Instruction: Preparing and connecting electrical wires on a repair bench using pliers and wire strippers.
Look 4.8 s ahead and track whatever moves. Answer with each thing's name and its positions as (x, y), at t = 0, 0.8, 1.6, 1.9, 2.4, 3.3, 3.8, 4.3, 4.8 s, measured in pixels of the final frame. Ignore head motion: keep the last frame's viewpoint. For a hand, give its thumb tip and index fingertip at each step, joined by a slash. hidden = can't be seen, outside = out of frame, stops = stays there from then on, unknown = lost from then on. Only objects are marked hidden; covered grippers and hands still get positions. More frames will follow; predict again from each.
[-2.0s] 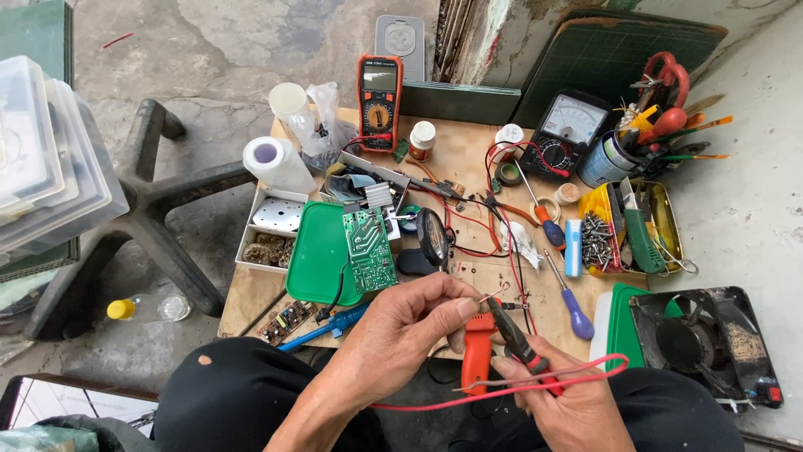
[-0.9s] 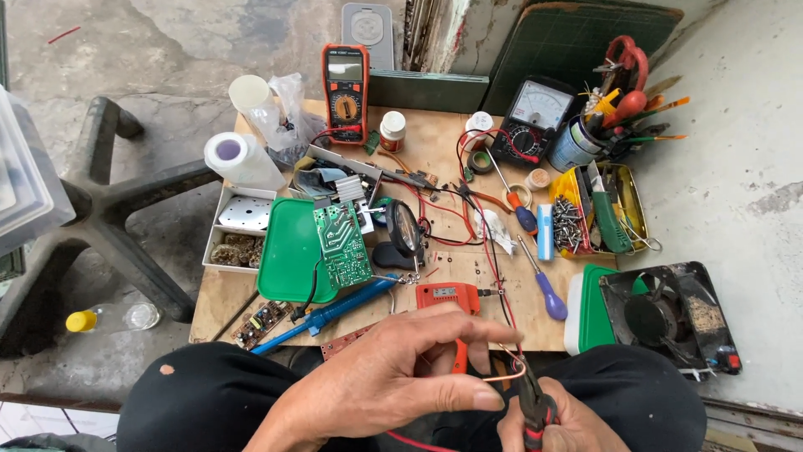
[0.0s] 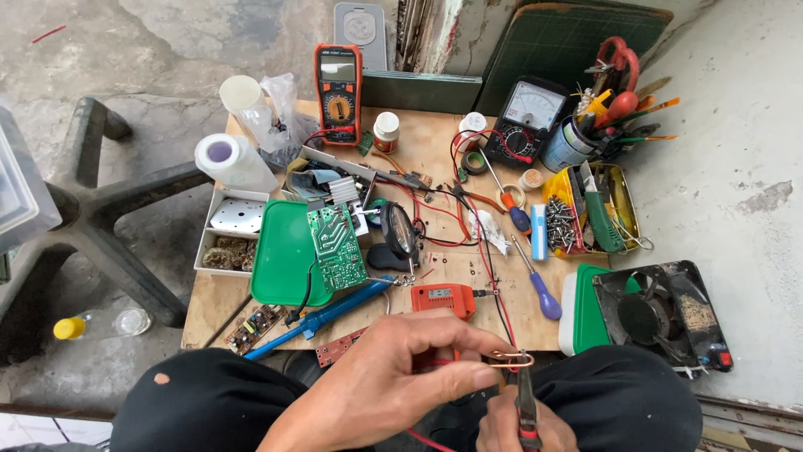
red-handled needle-nose pliers: (527, 412) (621, 318) (538, 349) (514, 358) (484, 328) (464, 306) (473, 303) stops
red wire with bare copper ends: (514, 359) (421, 275) (343, 224) (416, 264) (416, 273) (422, 262) (434, 259) (432, 253) (428, 254)
left hand: (495, 372)/(510, 359) (405, 296)/(414, 267) (349, 251)/(351, 227) (400, 285)/(407, 261) (403, 286)/(416, 273) (410, 279)/(417, 283) (423, 276)/(428, 280) (421, 271)/(425, 277) (418, 272)/(421, 279)
right hand: (533, 446)/outside (594, 291)/(568, 311) (440, 403)/(436, 412) (484, 363)/(472, 371) (467, 345)/(465, 320) (452, 323)/(443, 279) (463, 321)/(457, 273) (464, 318)/(461, 270) (463, 325)/(461, 277)

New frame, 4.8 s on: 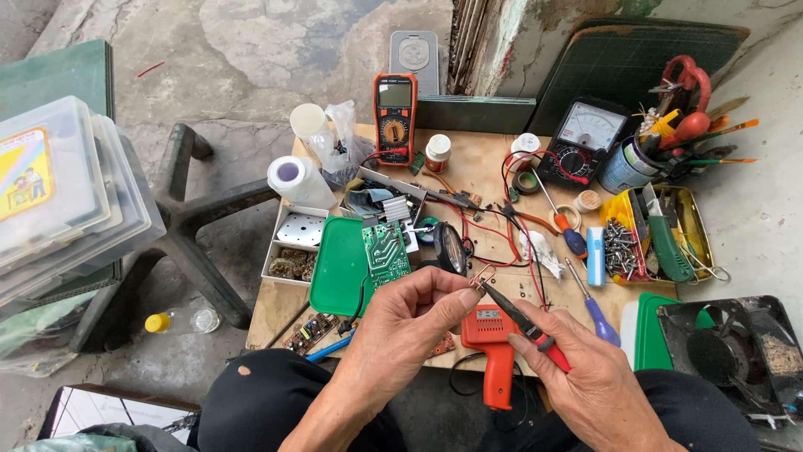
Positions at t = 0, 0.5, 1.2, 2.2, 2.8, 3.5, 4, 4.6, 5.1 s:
red-handled needle-nose pliers: (527, 328) (528, 330) (573, 372) (616, 403) (598, 380) (569, 356) (569, 362) (578, 394) (578, 422)
red wire with bare copper ends: (482, 277) (480, 279) (542, 337) (601, 368) (568, 329) (526, 301) (521, 302) (537, 331) (533, 339)
left hand: (472, 294)/(473, 300) (470, 296)/(473, 303) (526, 356)/(530, 345) (584, 391)/(584, 380) (553, 351)/(560, 347) (515, 319)/(518, 323) (511, 319)/(514, 325) (521, 344)/(536, 333) (522, 349)/(531, 350)
right hand: (514, 349)/(512, 300) (514, 353)/(512, 303) (546, 375)/(548, 330) (580, 404)/(586, 358) (573, 396)/(579, 341) (563, 383)/(561, 336) (553, 383)/(555, 337) (563, 424)/(558, 393) (551, 441)/outside

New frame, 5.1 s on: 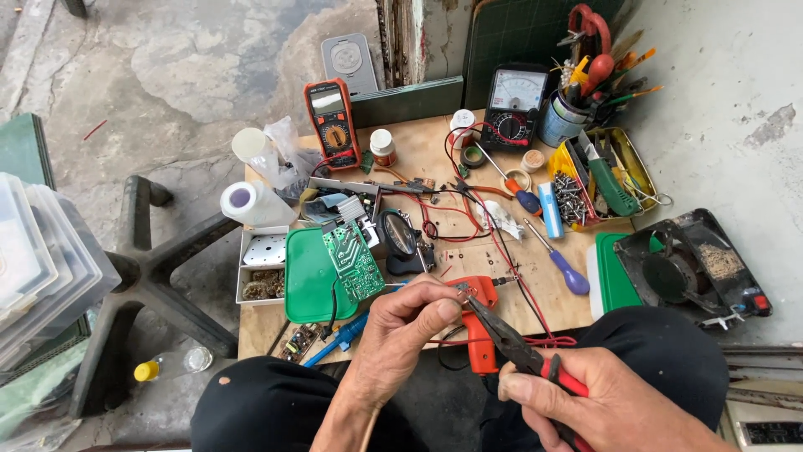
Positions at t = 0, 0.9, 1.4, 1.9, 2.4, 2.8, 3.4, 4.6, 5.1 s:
red-handled needle-nose pliers: (527, 359) (523, 311) (522, 305) (522, 292) (544, 299) (529, 299) (480, 314) (501, 335) (506, 338)
red wire with bare copper ends: (465, 294) (460, 267) (455, 262) (453, 267) (416, 245) (382, 223) (406, 238) (436, 254) (439, 259)
left hand: (456, 305)/(467, 304) (451, 285)/(466, 273) (452, 280)/(467, 272) (448, 289)/(474, 297) (407, 266)/(427, 265) (366, 240)/(402, 243) (395, 261)/(418, 255) (421, 275)/(433, 266) (428, 279)/(440, 271)
right hand: (505, 382)/(520, 412) (513, 339)/(502, 303) (509, 324)/(512, 299) (559, 297)/(534, 270) (522, 307)/(532, 364) (515, 321)/(495, 341) (482, 344)/(470, 371) (513, 360)/(475, 374) (514, 356)/(501, 383)

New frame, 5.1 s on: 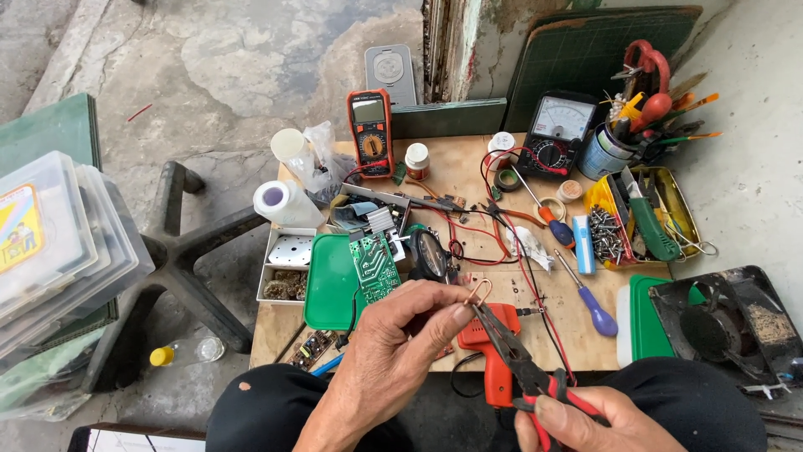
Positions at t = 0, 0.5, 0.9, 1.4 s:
red-handled needle-nose pliers: (531, 377) (526, 388) (520, 379) (516, 363)
red wire with bare copper ends: (479, 293) (492, 307) (487, 309) (464, 310)
left hand: (467, 313)/(478, 303) (513, 343)/(495, 327) (508, 340)/(495, 331) (490, 331)/(467, 301)
right hand: (538, 397)/(521, 423) (517, 416)/outside (501, 399)/(508, 448) (502, 377)/(511, 368)

